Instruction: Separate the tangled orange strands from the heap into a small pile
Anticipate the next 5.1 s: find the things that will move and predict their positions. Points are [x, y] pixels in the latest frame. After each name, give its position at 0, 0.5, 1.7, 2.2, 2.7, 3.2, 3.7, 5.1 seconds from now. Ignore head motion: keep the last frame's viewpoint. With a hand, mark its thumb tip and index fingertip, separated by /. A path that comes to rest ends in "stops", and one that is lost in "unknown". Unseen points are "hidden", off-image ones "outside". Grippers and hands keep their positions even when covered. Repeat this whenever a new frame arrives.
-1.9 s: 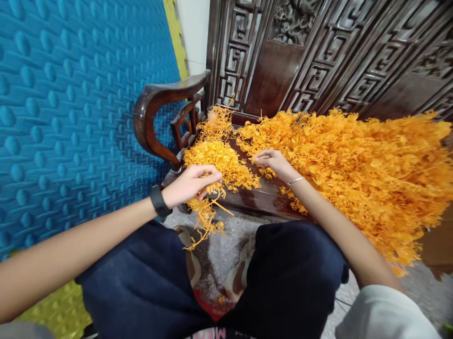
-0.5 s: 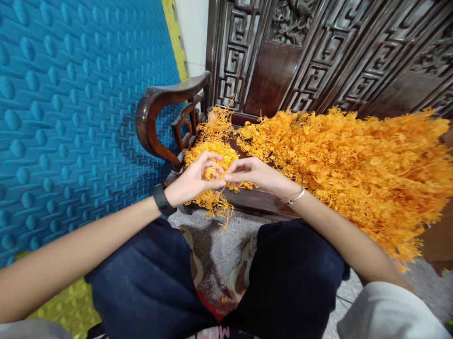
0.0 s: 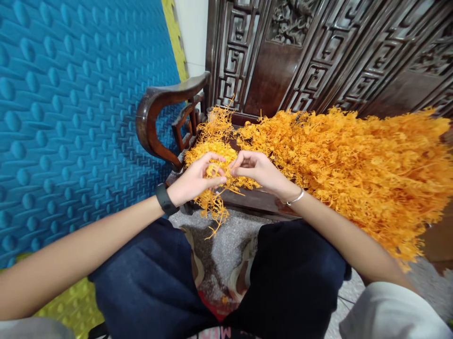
orange branching plant sprig: [212, 202] [213, 201] [217, 206] [217, 210] [218, 204] [218, 206] [221, 205] [215, 206]
left hand: [230, 180]/[227, 163] [231, 180]/[228, 165] [226, 194]/[220, 176] [229, 205]/[223, 198] [226, 201]/[222, 173] [232, 187]/[223, 180] [229, 174]/[229, 179] [223, 175]/[219, 181]
right hand: [229, 173]/[236, 171] [227, 177]/[232, 171] [248, 164]/[252, 163] [253, 178]/[253, 176] [224, 186]/[223, 187] [226, 182]/[234, 178] [229, 171]/[235, 166] [260, 151]/[267, 150]

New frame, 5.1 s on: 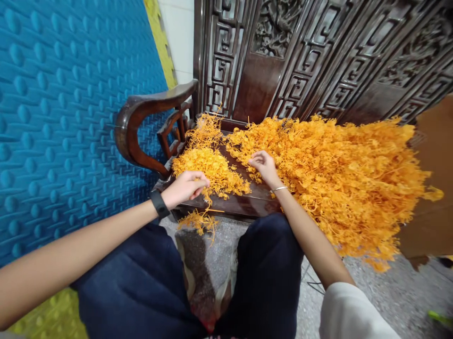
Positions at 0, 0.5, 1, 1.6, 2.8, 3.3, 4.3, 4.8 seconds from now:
left hand: [209, 185]/[206, 190] [217, 178]/[218, 188] [211, 184]/[217, 178] [207, 195]/[206, 169] [206, 174]/[202, 182] [206, 180]/[200, 186] [209, 194]/[211, 168] [209, 191]/[204, 174]
right hand: [247, 158]/[255, 156] [243, 183]/[243, 183] [235, 169]/[235, 169] [198, 189]/[201, 183] [217, 161]/[217, 161] [232, 174]/[234, 171] [200, 189]/[196, 183] [201, 186]/[204, 178]

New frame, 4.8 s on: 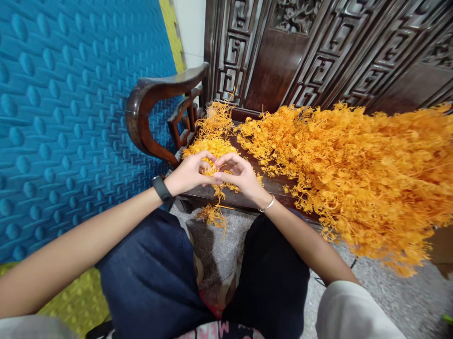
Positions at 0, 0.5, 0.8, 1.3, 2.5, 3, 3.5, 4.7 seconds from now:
orange branching plant sprig: [214, 209] [208, 208] [208, 208] [208, 209] [223, 214] [215, 213] [214, 211] [207, 210]
left hand: [223, 182]/[217, 165] [226, 176]/[221, 175] [226, 173]/[220, 179] [228, 164]/[220, 175] [239, 179]/[234, 188] [228, 163]/[228, 170] [226, 164]/[226, 170] [213, 155]/[213, 158]
right hand: [215, 177]/[219, 168] [221, 168]/[221, 164] [224, 165]/[227, 163] [227, 159]/[232, 157] [245, 156]/[247, 155] [239, 160]/[242, 159] [237, 143]/[236, 152] [204, 171]/[214, 166]

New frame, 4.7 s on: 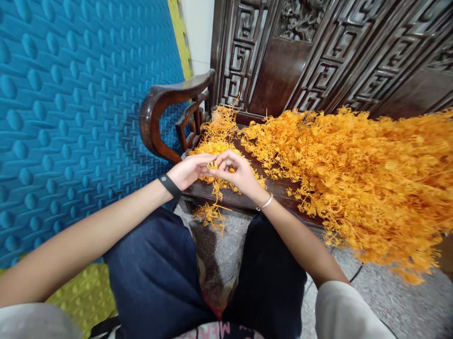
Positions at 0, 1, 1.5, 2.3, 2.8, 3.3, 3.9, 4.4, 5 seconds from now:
orange branching plant sprig: [212, 209] [202, 203] [199, 203] [198, 204] [215, 226] [208, 209] [210, 208] [205, 207] [204, 206]
left hand: [218, 157]/[218, 160] [222, 170]/[219, 176] [225, 165]/[222, 174] [227, 162]/[227, 170] [241, 194]/[238, 202] [235, 183]/[229, 187] [226, 179]/[224, 184] [224, 180]/[220, 185] [226, 177]/[219, 180]
right hand: [210, 172]/[219, 167] [216, 164]/[219, 168] [220, 158]/[224, 158] [232, 141]/[235, 147] [255, 142]/[260, 142] [240, 160]/[244, 156] [245, 164]/[246, 160] [246, 160]/[246, 157] [217, 178]/[218, 175]

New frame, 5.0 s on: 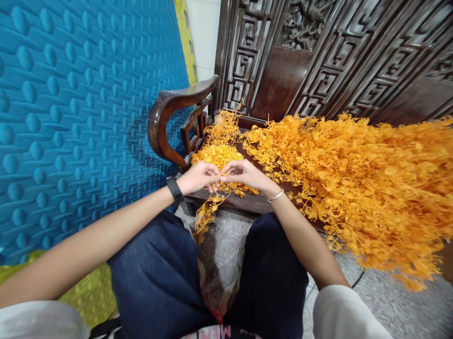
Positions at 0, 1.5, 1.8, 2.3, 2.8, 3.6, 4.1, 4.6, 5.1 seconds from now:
orange branching plant sprig: [207, 208] [210, 207] [206, 205] [207, 204] [205, 207] [212, 203] [214, 204] [212, 201] [217, 200]
left hand: [229, 179]/[223, 183] [230, 172]/[226, 173] [225, 164]/[219, 165] [231, 179]/[224, 169] [229, 178]/[228, 176] [232, 166]/[228, 169] [232, 165]/[228, 167] [227, 171]/[223, 159] [226, 159]/[228, 158]
right hand: [220, 181]/[222, 177] [249, 142]/[238, 148] [235, 161]/[227, 155] [223, 173]/[225, 171] [229, 161]/[234, 163] [239, 151]/[242, 151] [245, 165]/[248, 164] [246, 148]/[241, 165] [231, 162]/[236, 162]

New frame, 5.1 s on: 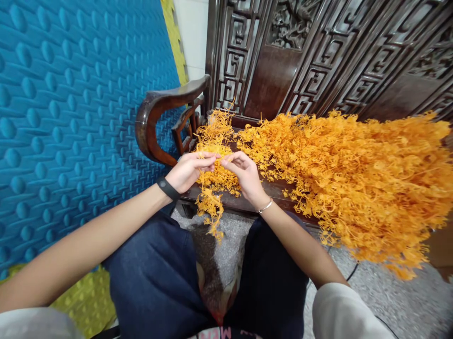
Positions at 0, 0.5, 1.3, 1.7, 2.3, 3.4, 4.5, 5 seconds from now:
orange branching plant sprig: [210, 202] [211, 201] [204, 186] [194, 191] [193, 203] [213, 217] [210, 219] [215, 218]
left hand: [218, 160]/[221, 158] [224, 158]/[212, 168] [198, 133]/[198, 155] [201, 148]/[209, 160] [206, 163]/[220, 161] unknown
right hand: [224, 162]/[229, 162] [218, 167]/[221, 164] [257, 148]/[262, 149] [250, 156]/[251, 155] [243, 159]/[244, 158] [224, 193]/[214, 196] [218, 193]/[207, 198] [223, 190]/[210, 195]

